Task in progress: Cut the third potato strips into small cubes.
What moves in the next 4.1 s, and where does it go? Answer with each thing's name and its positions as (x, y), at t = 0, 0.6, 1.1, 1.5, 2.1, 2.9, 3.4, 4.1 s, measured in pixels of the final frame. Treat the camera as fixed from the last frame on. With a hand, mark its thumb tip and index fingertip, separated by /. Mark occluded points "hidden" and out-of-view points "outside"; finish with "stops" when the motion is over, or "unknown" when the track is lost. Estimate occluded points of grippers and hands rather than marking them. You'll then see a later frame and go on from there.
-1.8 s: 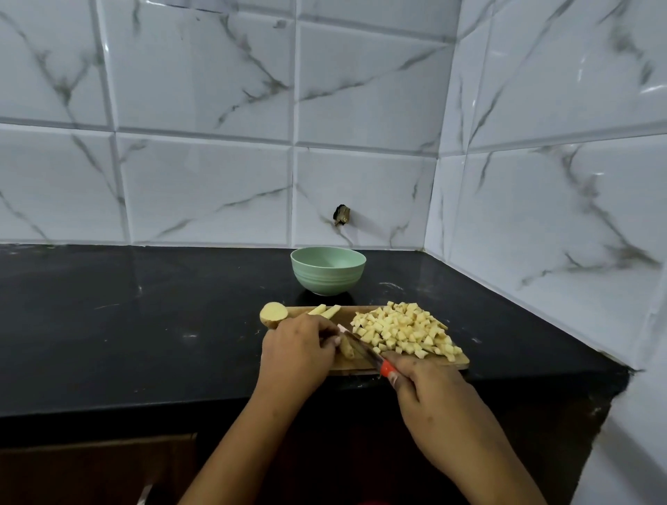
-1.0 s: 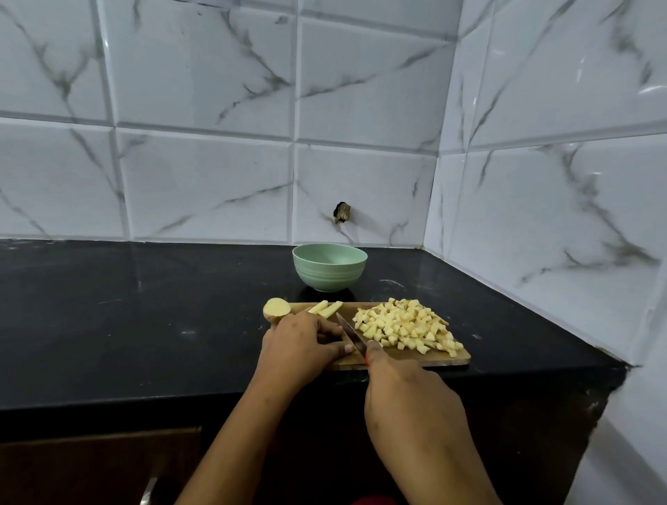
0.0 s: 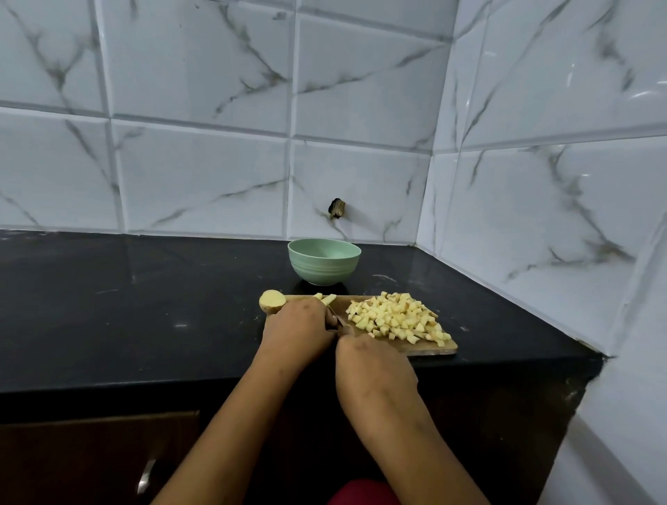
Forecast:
red-handled knife: (342, 328) (378, 336) (368, 334) (374, 332) stops
left hand: (338, 323)/(339, 324) (347, 324)/(340, 299) (320, 311)/(332, 306) (314, 309)/(339, 298) (337, 319)/(349, 303) (349, 330)/(351, 323) (349, 325)/(345, 318) (342, 324)/(343, 317)
right hand: (355, 353)/(346, 320) (393, 337)/(380, 318) (380, 337)/(370, 314) (388, 336)/(379, 313) (392, 341)/(382, 319) (388, 342)/(385, 308) (391, 341)/(386, 306) (391, 340)/(380, 297)

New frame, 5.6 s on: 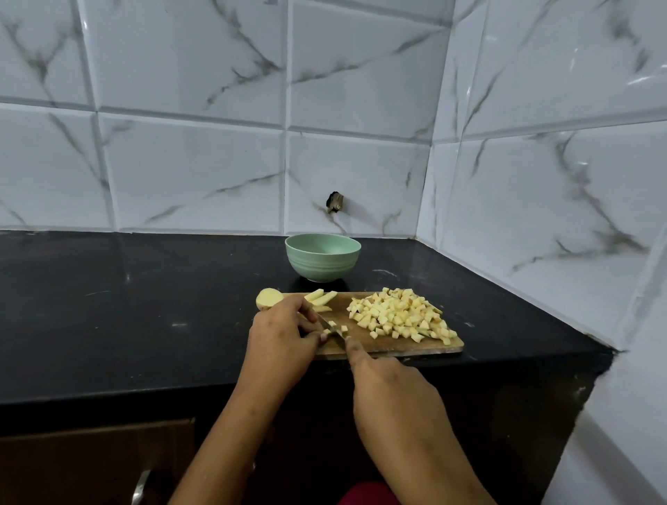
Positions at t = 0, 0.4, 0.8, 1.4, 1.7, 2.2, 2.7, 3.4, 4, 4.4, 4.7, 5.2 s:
red-handled knife: (342, 338) (337, 340) (340, 340) (388, 321) (374, 341) (382, 328) (367, 305) (361, 330) (350, 329) (340, 331) (344, 341) (338, 343)
potato strip: (322, 308) (322, 308) (322, 308) (324, 314) (325, 316) (327, 320) (332, 330) (335, 328) (335, 328) (329, 331) (323, 332) (319, 333)
left hand: (328, 333)/(318, 321) (321, 333)/(315, 321) (321, 332)/(309, 316) (346, 309)/(343, 290) (311, 292)/(327, 284) (332, 309)/(326, 308) (332, 328)/(339, 327) (335, 323)/(335, 317) (335, 323)/(337, 318) (330, 329)/(336, 323) (321, 328)/(325, 322) (322, 333)/(322, 327)
right hand: (368, 368)/(349, 306) (357, 360)/(344, 307) (359, 352)/(342, 307) (402, 318)/(387, 302) (393, 338)/(375, 323) (397, 329)/(387, 305) (375, 307)/(369, 289) (378, 328)/(364, 299) (367, 336)/(352, 295) (363, 347)/(347, 302) (362, 356)/(347, 307) (355, 363)/(341, 309)

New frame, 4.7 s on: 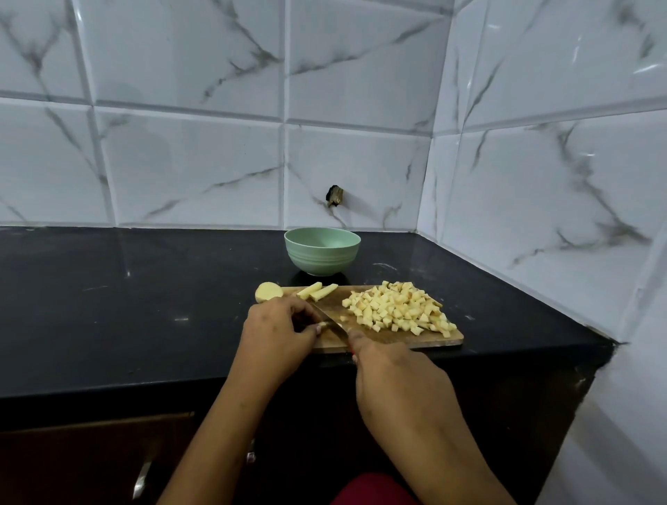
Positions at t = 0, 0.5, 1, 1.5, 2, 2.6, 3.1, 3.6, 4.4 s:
red-handled knife: (343, 334) (336, 336) (340, 331) (325, 332) (377, 319) (372, 329) (356, 327) (344, 322) (334, 334)
potato strip: (324, 292) (324, 292) (324, 292) (324, 292) (329, 295) (335, 299) (331, 322) (327, 323) (317, 326)
left hand: (320, 321)/(324, 315) (321, 326)/(321, 321) (309, 320)/(308, 309) (308, 319)/(311, 315) (326, 283)/(340, 284) (327, 294)/(318, 288) (319, 316)/(319, 312) (319, 316)/(326, 310) (317, 324)/(316, 323)
right hand: (361, 349)/(346, 300) (354, 356)/(340, 302) (357, 343)/(344, 291) (349, 355)/(329, 305) (394, 322)/(377, 302) (385, 328)/(371, 304) (375, 335)/(359, 294) (372, 345)/(353, 293) (355, 348)/(338, 301)

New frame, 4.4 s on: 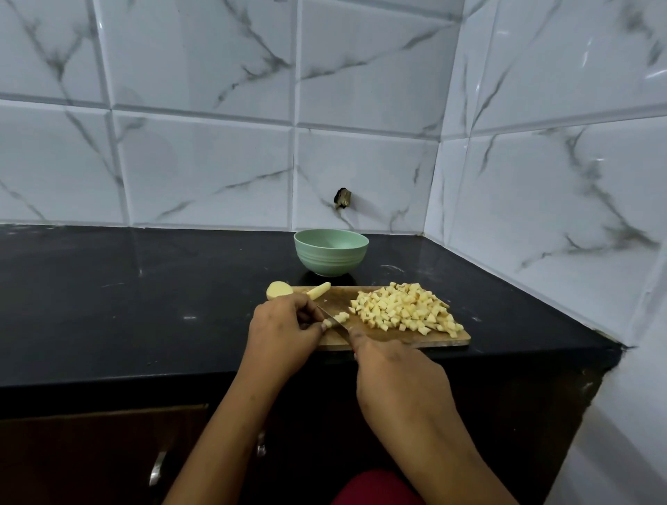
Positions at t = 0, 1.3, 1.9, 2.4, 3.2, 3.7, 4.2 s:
red-handled knife: (344, 331) (349, 331) (357, 324) (363, 314) (359, 311) (374, 306) (364, 317)
thick potato strip: (318, 291) (318, 291) (318, 291) (318, 291) (318, 291) (331, 289) (338, 313)
left hand: (327, 322)/(325, 321) (318, 316)/(325, 313) (311, 269)/(324, 261) (311, 272)/(325, 274) (306, 301)/(305, 275) (325, 286)/(322, 283) (328, 303)/(330, 297)
right hand: (364, 345)/(348, 300) (367, 333)/(347, 307) (374, 324)/(355, 306) (374, 312)/(362, 291) (371, 315)/(360, 293) (386, 311)/(375, 289) (375, 315)/(367, 286)

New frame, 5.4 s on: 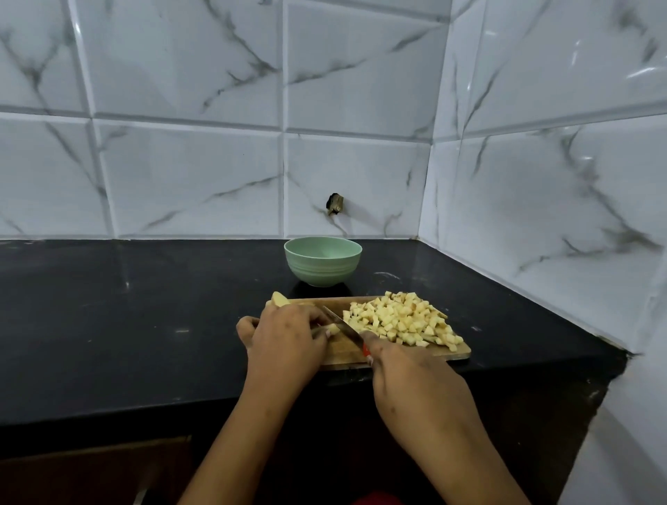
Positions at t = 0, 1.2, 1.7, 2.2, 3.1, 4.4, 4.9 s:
red-handled knife: (355, 337) (345, 339) (341, 341) (337, 347) (330, 348) (338, 352) (342, 356)
thick potato strip: (328, 330) (322, 334) (317, 336) (314, 336) (314, 339) (310, 349) (313, 348)
left hand: (329, 316)/(329, 308) (324, 319)/(319, 309) (323, 327)/(322, 316) (315, 326)/(316, 313) (317, 329)/(320, 326) (315, 343)/(317, 336) (313, 341)/(315, 335)
right hand: (380, 344)/(363, 298) (367, 349)/(348, 301) (362, 347)/(344, 303) (360, 355)/(350, 326) (349, 367)/(338, 344) (352, 353)/(335, 319) (355, 356)/(339, 314)

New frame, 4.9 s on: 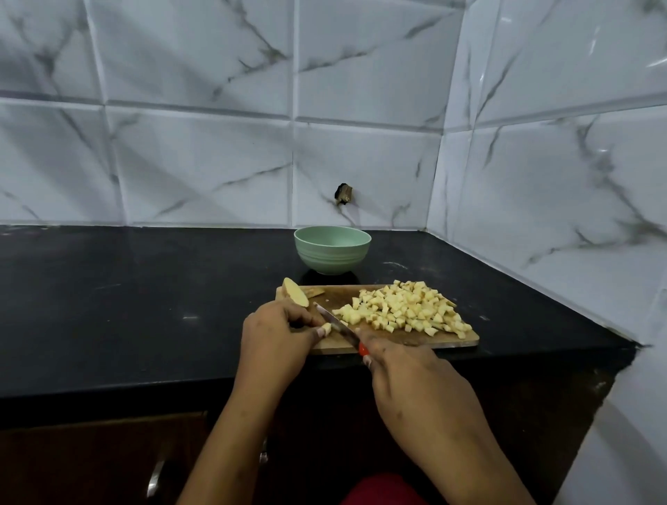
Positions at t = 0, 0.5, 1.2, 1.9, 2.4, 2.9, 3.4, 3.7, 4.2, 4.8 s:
red-handled knife: (353, 338) (340, 336) (389, 333) (388, 319) (362, 326) (361, 316) (363, 323) (366, 323) (366, 320) (353, 327)
thin potato sliver: (314, 293) (314, 293) (314, 293) (314, 293) (326, 263) (339, 309) (340, 321) (346, 317) (345, 315) (337, 318)
left hand: (323, 325)/(326, 319) (324, 325)/(326, 324) (353, 303)/(353, 299) (314, 288)/(311, 281) (318, 258)/(318, 254) (345, 305)/(336, 299) (344, 312)/(348, 307) (345, 317)/(347, 314) (339, 316)/(348, 307) (335, 321)/(336, 312)
right hand: (366, 338)/(350, 297) (364, 354)/(343, 305) (404, 336)/(388, 312) (403, 321)/(387, 298) (374, 325)/(359, 306) (376, 314)/(356, 303) (382, 322)/(368, 289) (387, 326)/(373, 285) (388, 326)/(371, 282) (376, 346)/(358, 295)

